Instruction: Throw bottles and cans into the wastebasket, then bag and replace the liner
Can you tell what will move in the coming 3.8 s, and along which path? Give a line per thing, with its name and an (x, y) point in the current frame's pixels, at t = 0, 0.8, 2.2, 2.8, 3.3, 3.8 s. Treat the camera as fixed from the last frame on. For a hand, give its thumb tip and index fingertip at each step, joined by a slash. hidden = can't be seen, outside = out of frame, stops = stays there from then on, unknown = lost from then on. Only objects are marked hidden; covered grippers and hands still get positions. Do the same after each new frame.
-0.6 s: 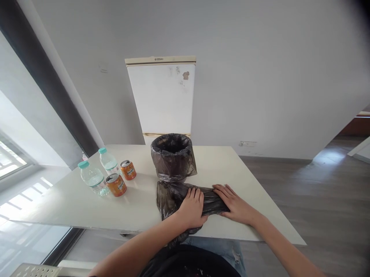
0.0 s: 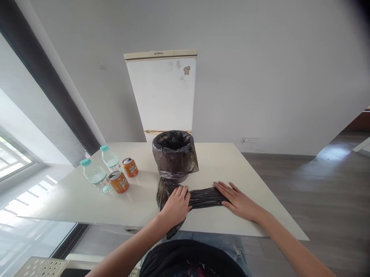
left hand: (169, 207)/(166, 196) (168, 196)/(167, 183) (134, 196)/(138, 190) (209, 202)/(202, 186) (191, 204)/(188, 186) (162, 204)/(160, 187)
right hand: (199, 203)/(193, 185) (208, 204)/(204, 184) (210, 205)/(200, 190) stops

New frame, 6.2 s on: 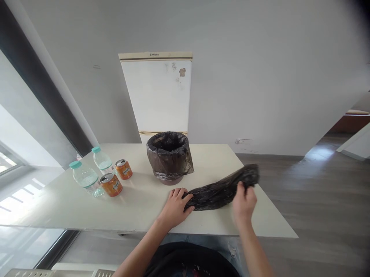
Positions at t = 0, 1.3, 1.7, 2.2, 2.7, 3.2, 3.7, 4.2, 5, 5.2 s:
loose black garbage bag: (217, 194) (191, 203) (191, 203) (185, 202) (188, 203) (192, 203) (191, 203) (191, 203) (196, 203) (193, 203)
left hand: (169, 208)/(170, 198) (157, 203)/(166, 189) (176, 210)/(172, 191) (182, 214)/(179, 193) (183, 218)/(177, 195) (169, 214)/(168, 197) (169, 208)/(164, 190) (169, 209)/(164, 190) (162, 204)/(162, 201) (165, 226)/(164, 211)
right hand: (216, 184)/(213, 180) (175, 202)/(169, 190) (176, 202)/(168, 189) (177, 204)/(168, 190) (176, 202)/(168, 189) (176, 202)/(168, 188) (176, 202)/(168, 189) (173, 208)/(165, 193) (189, 189)/(184, 187) (184, 208)/(180, 202)

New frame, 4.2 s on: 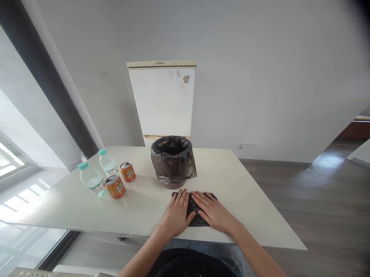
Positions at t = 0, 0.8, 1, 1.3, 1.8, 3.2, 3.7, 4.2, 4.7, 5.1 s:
loose black garbage bag: (194, 209) (199, 209) (196, 208) (197, 216) (199, 214) (192, 211) (189, 209) (191, 208) (192, 212) (198, 212)
left hand: (171, 213)/(167, 194) (164, 209)/(165, 206) (167, 231)/(166, 216) (164, 244)/(167, 228) (157, 208)/(158, 211) (170, 223)/(172, 202) (175, 225)/(176, 201) (178, 232)/(174, 205) (161, 221)/(158, 199) (167, 223)/(167, 206)
right hand: (176, 212)/(168, 197) (192, 194)/(187, 191) (187, 213)/(183, 207) (188, 249)/(182, 219) (192, 211)/(189, 213) (172, 219)/(166, 199) (177, 212)/(172, 194) (175, 217)/(172, 198) (183, 207)/(185, 193) (189, 208)/(195, 210)

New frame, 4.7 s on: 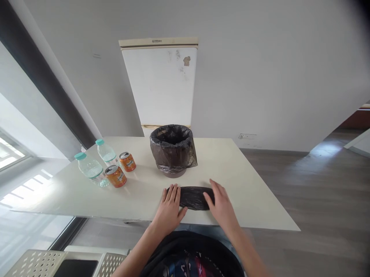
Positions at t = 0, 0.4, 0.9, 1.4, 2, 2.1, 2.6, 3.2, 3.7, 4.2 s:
loose black garbage bag: (192, 198) (198, 197) (208, 189) (209, 185) (205, 187) (203, 189) (195, 196) (198, 195) (198, 194) (193, 197)
left hand: (162, 206)/(158, 187) (168, 208)/(167, 193) (180, 204)/(179, 193) (179, 212)/(184, 201) (178, 211)/(183, 201) (177, 210)/(183, 201) (161, 205)/(167, 198) (167, 208)/(172, 203) (171, 210)/(173, 192) (175, 220)/(170, 192)
right hand: (183, 193)/(185, 180) (189, 194)/(194, 196) (193, 178)/(196, 178) (194, 177)/(192, 176) (191, 183)/(186, 174) (189, 188)/(180, 172) (181, 198)/(164, 187) (178, 207)/(170, 188) (189, 189)/(181, 172) (174, 200)/(165, 185)

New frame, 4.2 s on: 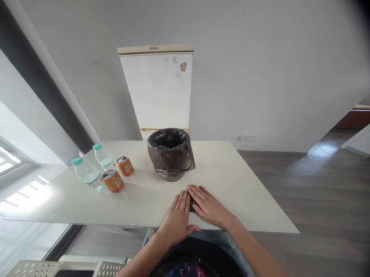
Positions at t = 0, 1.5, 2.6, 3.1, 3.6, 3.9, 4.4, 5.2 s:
loose black garbage bag: (192, 202) (195, 199) (193, 201) (228, 182) (235, 186) stops
left hand: (174, 226)/(168, 197) (175, 226)/(175, 200) (148, 201)/(153, 200) (149, 203)/(155, 202) (150, 203)/(155, 202) (149, 203)/(155, 202) (132, 193)/(132, 192) (61, 171)/(43, 173)
right hand: (172, 205)/(163, 190) (182, 192)/(174, 184) (182, 200)/(177, 189) (204, 187)/(201, 177) (212, 192)/(205, 177) (227, 179)/(221, 168) (207, 191)/(202, 181) (206, 191)/(203, 183)

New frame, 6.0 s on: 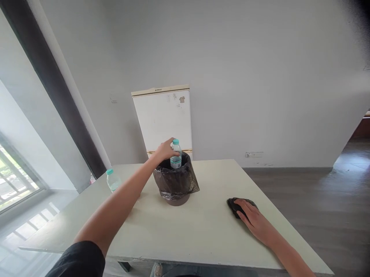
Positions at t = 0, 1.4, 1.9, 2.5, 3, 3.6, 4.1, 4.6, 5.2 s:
clear plastic bottle with teal cap: (176, 155) (179, 164) (179, 164) (179, 164) (179, 164) (179, 164) (181, 162) (176, 162) (176, 165)
clear plastic bottle with teal cap: (114, 182) (114, 182) (116, 182) (122, 148) (167, 159) (170, 164) hidden hidden (170, 163)
left hand: (156, 155)/(153, 142) (143, 152)/(140, 146) (93, 175)/(90, 169) (93, 147)/(89, 142) (142, 154)/(143, 148) (149, 165)/(149, 159) (158, 165)/(160, 162) (152, 165)/(154, 161) (127, 162)/(128, 161)

